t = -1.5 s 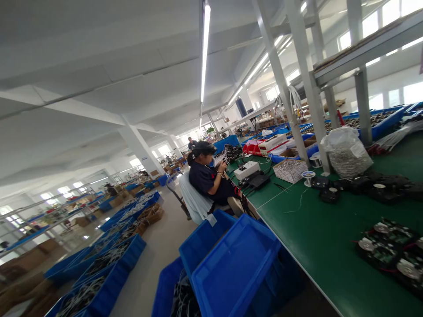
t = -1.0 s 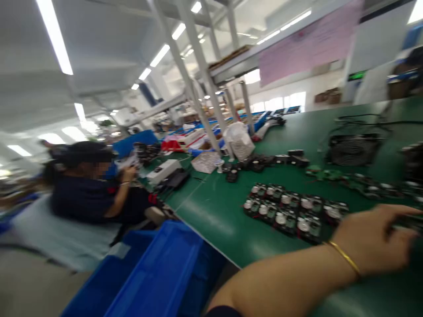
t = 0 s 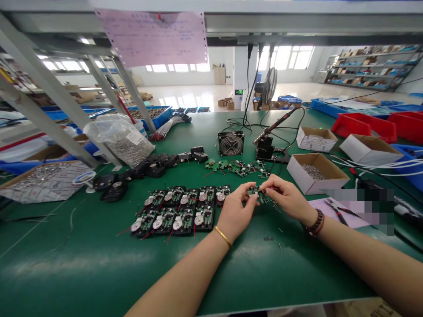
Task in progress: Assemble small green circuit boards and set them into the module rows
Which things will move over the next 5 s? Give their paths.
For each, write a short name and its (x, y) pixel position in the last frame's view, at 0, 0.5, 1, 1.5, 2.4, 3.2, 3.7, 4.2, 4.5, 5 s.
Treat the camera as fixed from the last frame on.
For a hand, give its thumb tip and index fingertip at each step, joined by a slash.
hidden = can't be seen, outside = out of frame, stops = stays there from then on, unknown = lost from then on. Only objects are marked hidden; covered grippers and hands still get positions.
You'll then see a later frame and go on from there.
left hand: (255, 196)/(257, 185) (255, 197)/(259, 186) (254, 197)/(259, 186) (249, 193)/(253, 181) (255, 196)/(258, 184) (249, 191)/(251, 180) (247, 190)/(248, 181) (248, 191)/(249, 180) (249, 192)/(250, 180) (251, 194)/(252, 181)
right hand: (263, 189)/(260, 191) (262, 192)/(264, 190) (262, 192)/(264, 190) (270, 191)/(270, 191) (262, 193)/(261, 194) (266, 198)/(262, 192) (267, 200)/(267, 203) (265, 202)/(265, 204) (264, 188)/(265, 190) (257, 192)/(258, 191)

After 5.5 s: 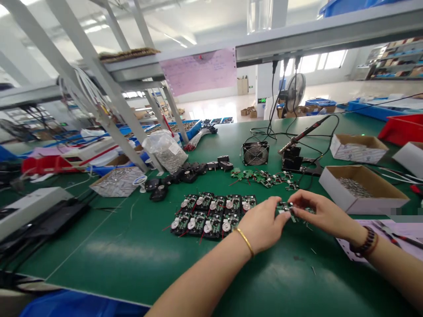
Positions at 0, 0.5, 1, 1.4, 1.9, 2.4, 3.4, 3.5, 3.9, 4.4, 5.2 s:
small green circuit board with red wire: (286, 210) (293, 202) (298, 210) (282, 265) (270, 271) (272, 261) (251, 228) (250, 228) (252, 228) (230, 226) (214, 222)
black plastic module housing with silver disc: (226, 166) (227, 161) (249, 214) (266, 274) (271, 282) (270, 266) (249, 231) (249, 232) (250, 231) (228, 229) (212, 225)
left hand: (280, 210)/(278, 197) (248, 156)/(242, 150) (243, 210)/(253, 200) (261, 294)/(265, 249) (270, 310)/(264, 247) (269, 287)/(271, 255) (246, 239)/(250, 220) (246, 239)/(251, 220) (249, 241)/(249, 220) (225, 238)/(227, 218) (181, 196)/(178, 187)
right hand: (290, 208)/(289, 206) (299, 201)/(299, 201) (304, 210)/(296, 206) (289, 260)/(284, 258) (277, 269)/(273, 265) (277, 249)/(275, 232) (275, 226)/(266, 210) (269, 218)/(262, 204) (240, 186)/(237, 185) (219, 186)/(219, 188) (225, 186)/(224, 188)

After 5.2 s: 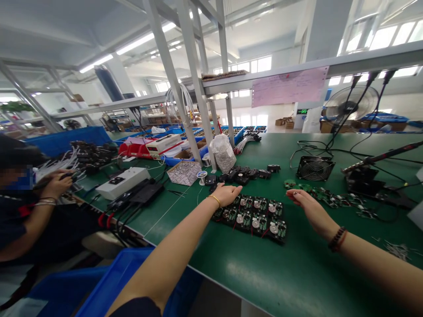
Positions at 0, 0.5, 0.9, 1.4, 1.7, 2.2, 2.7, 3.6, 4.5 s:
small green circuit board with red wire: (290, 185) (290, 185) (290, 185) hidden hidden hidden (358, 212) (371, 234) (373, 237)
left hand: (248, 192)/(244, 184) (260, 219)/(266, 213) (289, 204)/(296, 199) (296, 183)/(294, 179) (291, 174)/(292, 172) (282, 184)/(285, 177) (353, 216)/(358, 206) (389, 244)/(360, 222) (386, 244)/(361, 221)
right hand: (293, 192)/(286, 194) (357, 211)/(348, 204) (387, 218)/(374, 211) (392, 225)/(375, 216) (395, 227)/(377, 216) (388, 228)/(372, 219) (388, 230)/(367, 213) (385, 239)/(374, 228) (386, 244)/(380, 232)

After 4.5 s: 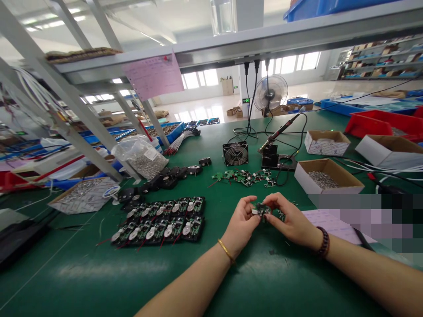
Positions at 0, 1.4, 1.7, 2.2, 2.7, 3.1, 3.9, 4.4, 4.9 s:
small green circuit board with red wire: (262, 211) (253, 203) (254, 202) (278, 221) (278, 222) (272, 216) (262, 211) (252, 199) (253, 202)
left hand: (264, 216)/(257, 200) (259, 206)/(253, 196) (260, 207)/(254, 195) (276, 240)/(278, 207) (272, 243)/(278, 209) (267, 223)/(270, 204) (261, 216)/(262, 200) (249, 204)/(249, 189) (250, 206)/(251, 191)
right hand: (267, 215)/(264, 207) (276, 207)/(272, 201) (284, 217)/(281, 214) (282, 216)/(281, 216) (285, 217)/(283, 218) (276, 206)/(277, 208) (270, 206)/(271, 208) stops

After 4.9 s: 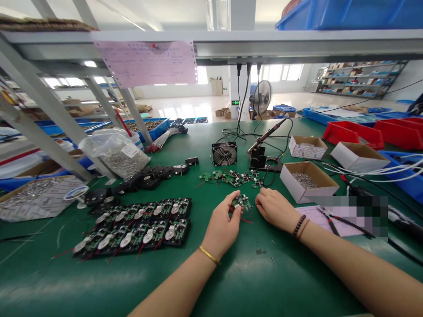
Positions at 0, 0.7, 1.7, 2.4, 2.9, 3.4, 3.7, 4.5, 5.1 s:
small green circuit board with red wire: (242, 203) (246, 206) (240, 201) (244, 208) (244, 212) (240, 201) (241, 204) (239, 200) (248, 205)
left hand: (239, 207)/(240, 192) (245, 211)/(246, 197) (240, 205)/(239, 192) (241, 210)/(242, 198) (245, 213)/(247, 201) (241, 203)/(237, 193) (239, 207)/(239, 195) (238, 210)/(237, 193) (243, 211)/(245, 196)
right hand: (258, 204)/(259, 206) (254, 206)/(254, 206) (262, 200)/(260, 196) (256, 199)/(255, 201) (249, 204)/(248, 208) (268, 195)/(267, 194) (268, 201)/(269, 205) (254, 205)/(258, 203) (250, 209)/(256, 203)

